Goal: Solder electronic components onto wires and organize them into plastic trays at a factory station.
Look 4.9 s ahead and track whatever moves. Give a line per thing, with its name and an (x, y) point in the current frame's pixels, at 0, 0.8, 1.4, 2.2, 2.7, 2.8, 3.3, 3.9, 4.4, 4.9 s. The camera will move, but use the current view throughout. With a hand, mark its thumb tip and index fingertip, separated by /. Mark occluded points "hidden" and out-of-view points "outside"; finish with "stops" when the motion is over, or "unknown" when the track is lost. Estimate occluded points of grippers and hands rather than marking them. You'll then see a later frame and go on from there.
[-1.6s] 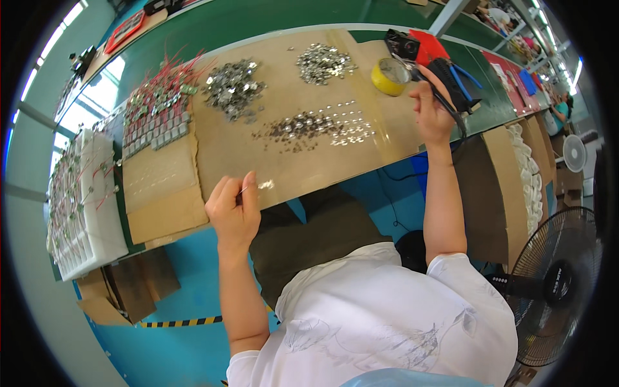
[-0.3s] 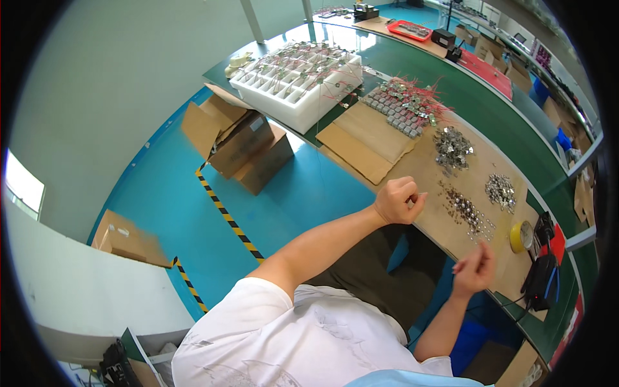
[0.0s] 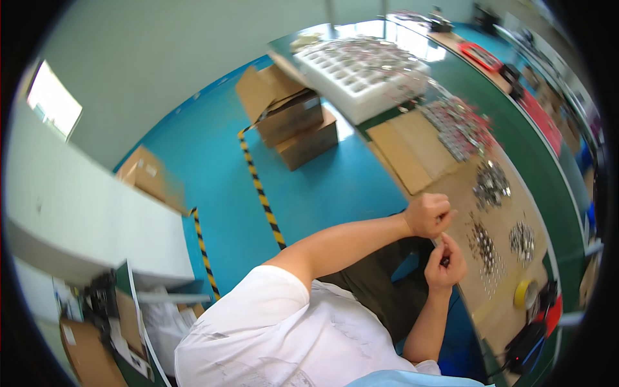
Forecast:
white compartment tray: hidden hidden (183, 343) (159, 334) (164, 317) (164, 317) (164, 314) (163, 319) (170, 325) (174, 328)
left hand: (452, 214)/(440, 216) (437, 167)/(446, 201) (193, 313)/(186, 317) (165, 330)/(157, 338) (168, 328)/(166, 328) (167, 326)/(164, 328) (166, 319)/(163, 323) (167, 322)/(163, 321) (196, 332)/(194, 328) (203, 342)/(201, 339)
right hand: (443, 242)/(445, 234) (434, 233)/(438, 224) (392, 219)/(397, 221) (383, 231)/(390, 231) (385, 226)/(388, 230) (384, 226)/(387, 230) (387, 225)/(388, 229) (392, 217)/(395, 221) (385, 214)/(388, 219) (381, 212)/(384, 218)

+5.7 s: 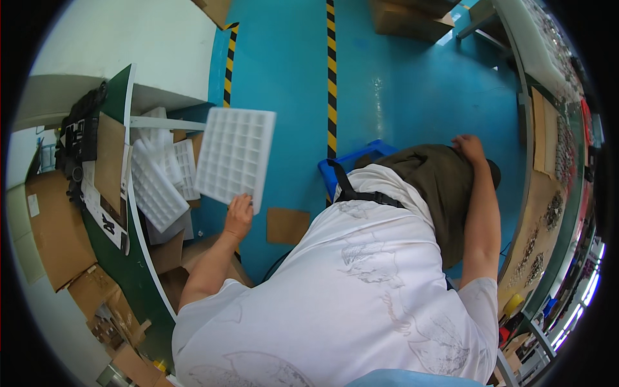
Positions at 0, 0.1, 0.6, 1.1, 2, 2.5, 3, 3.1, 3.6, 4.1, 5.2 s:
white compartment tray: (235, 158) (259, 139) (378, 60) (472, 43) hidden hidden hidden hidden hidden (549, 29) hidden
blue-handled cutting pliers: hidden hidden hidden (491, 356) (491, 356) (491, 356) (491, 356) (491, 356) (491, 356) (491, 356) (471, 362)
thin solder wire: hidden hidden (473, 127) (484, 134) (504, 149) (459, 174) (467, 191) (466, 205) (459, 223) (450, 266) (420, 223)
left hand: (248, 209)/(248, 206) (260, 199)/(260, 195) (306, 117)/(311, 110) (360, 86)/(380, 73) (519, 67)/(533, 45) unknown
right hand: (457, 135)/(454, 141) (454, 134)/(452, 140) (442, 122)/(434, 115) (474, 149)/(474, 134) (490, 121)/(498, 110) (445, 152)/(436, 144) (461, 179)/(448, 169) (462, 195)/(449, 184) (469, 239)/(459, 228) (461, 283)/(458, 276) (466, 362)/(461, 365)

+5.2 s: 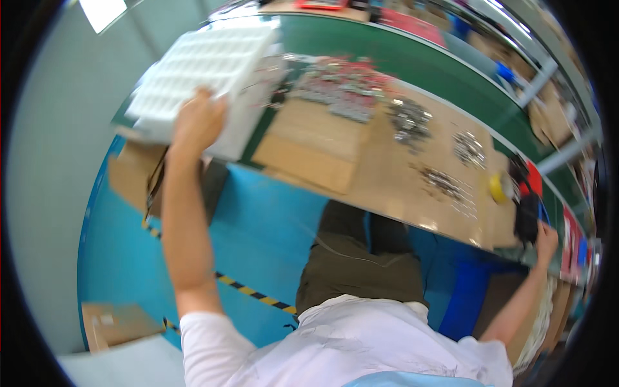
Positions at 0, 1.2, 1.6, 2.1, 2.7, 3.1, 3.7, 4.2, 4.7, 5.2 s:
black soldering iron: (523, 187) (523, 187) (523, 187) (523, 187) (523, 187) (523, 187) (523, 187) (523, 188) (526, 188) (530, 200)
white compartment tray: (203, 72) (187, 80) (187, 82) (190, 78) (203, 77) stops
blue-handled cutting pliers: (542, 213) (201, 70) (205, 74) stops
thin solder wire: (387, 261) (251, 185) (254, 120) (227, 86) (304, 192) (338, 225) (303, 171) (229, 156) hidden hidden
left hand: (220, 98)/(206, 97) (238, 112)/(218, 97) (235, 106)/(216, 97) (229, 109)/(210, 98) (312, 194)/(312, 177) (333, 175)/(353, 189) (300, 188)/(340, 180) (321, 109)/(307, 105) (312, 112)/(302, 110) (313, 114)/(301, 108)
right hand: (540, 221)/(542, 223) (228, 75)/(231, 68) (229, 82)/(231, 76) (219, 90)/(221, 85) (305, 186)/(302, 201) (331, 235)/(336, 246) (448, 213)/(449, 197) (525, 195)/(520, 192) (530, 192)/(523, 191) (529, 190)/(525, 189)

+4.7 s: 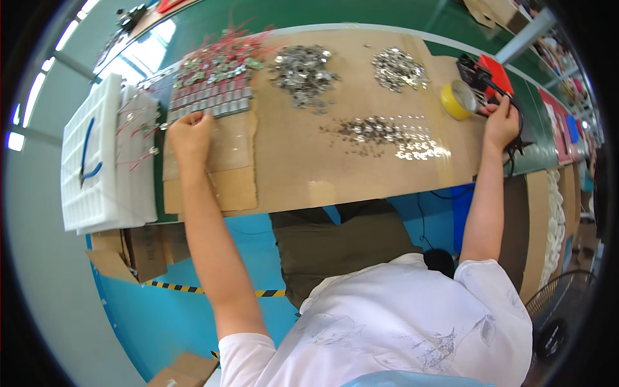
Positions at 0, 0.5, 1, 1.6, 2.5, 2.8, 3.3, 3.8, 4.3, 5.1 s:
black soldering iron: (499, 92) (508, 106) (490, 150) (419, 96) (369, 118) (372, 136) (379, 137) (368, 138) (378, 162) (395, 151)
thin solder wire: hidden hidden hidden (152, 220) (151, 217) (149, 219) (153, 222) (153, 223) (348, 171) (356, 159)
small gray battery with wired circuit board: (200, 115) (209, 112) (211, 105) (291, 166) (298, 175) (313, 180) stops
left hand: (207, 114)/(200, 116) (210, 115)/(199, 113) (221, 101)/(219, 106) (286, 172)/(288, 158) (294, 183)/(296, 167) (313, 189)/(313, 168) (298, 169)/(292, 168) (296, 167)/(301, 174) (348, 178)/(344, 178) (348, 170)/(346, 166)
right hand: (505, 96)/(496, 95) (504, 95)/(498, 94) (486, 131)/(488, 121) (405, 93)/(392, 78) (355, 120)/(348, 106) (363, 150)/(355, 136) (368, 146)/(359, 132) (357, 149)/(350, 134) (366, 168)/(354, 164) (376, 158)/(374, 155)

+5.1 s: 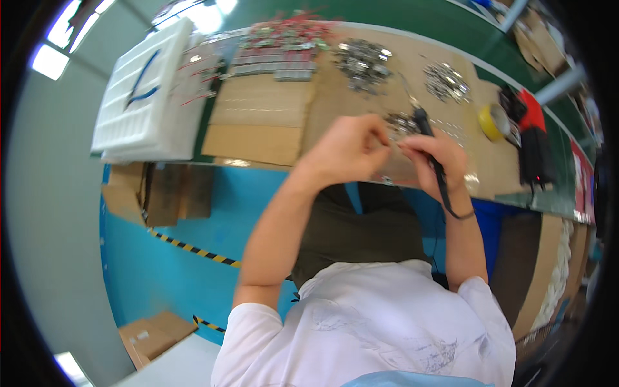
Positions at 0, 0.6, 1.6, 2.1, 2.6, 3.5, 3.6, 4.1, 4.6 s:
black soldering iron: (428, 140) (433, 133) (442, 152) (435, 157) (434, 157) (435, 158) (435, 158) (432, 168) (432, 157)
thin solder wire: (393, 143) (368, 117) (372, 125) (374, 129) (375, 128) (378, 129) (378, 131) (371, 114) (377, 115)
left hand: (383, 153)/(382, 149) (362, 120)/(357, 118) (363, 126)/(360, 125) (366, 130)/(360, 128) (366, 129)/(361, 127) (370, 130)/(365, 124) (370, 131)/(366, 125) (362, 113)/(360, 111) (367, 114)/(361, 113)
right hand: (410, 147)/(410, 141) (413, 145)/(413, 123) (428, 154)/(432, 137) (420, 151)/(422, 141) (422, 149)/(422, 141) (421, 151)/(422, 144) (421, 152)/(421, 143) (414, 171)/(416, 157) (418, 158)/(423, 132)

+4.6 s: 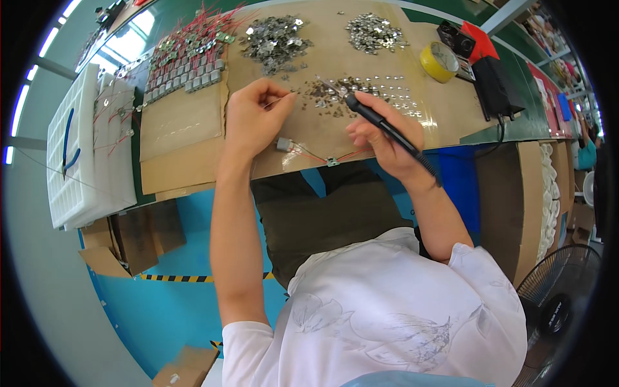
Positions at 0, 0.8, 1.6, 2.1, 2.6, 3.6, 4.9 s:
black soldering iron: (375, 119) (376, 123) (368, 147) (356, 127) (349, 135) (375, 121) (379, 101)
thin solder wire: (302, 92) (308, 108) (126, 200) (118, 202) (122, 201) stops
small gray battery with wired circuit board: (284, 145) (284, 145) (281, 144) (304, 132) (290, 115) (305, 121) (307, 121)
left hand: (290, 95)/(284, 96) (301, 108)/(294, 107) (271, 113)/(286, 108) (318, 137)/(322, 128) (299, 108)/(293, 103) (300, 110)/(295, 109) (302, 110)/(295, 109)
right hand: (359, 126)/(357, 95) (361, 119)/(357, 110) (351, 151)/(349, 140) (334, 128)/(333, 117) (334, 137)/(333, 122) (358, 121)/(357, 107) (361, 103)/(355, 83)

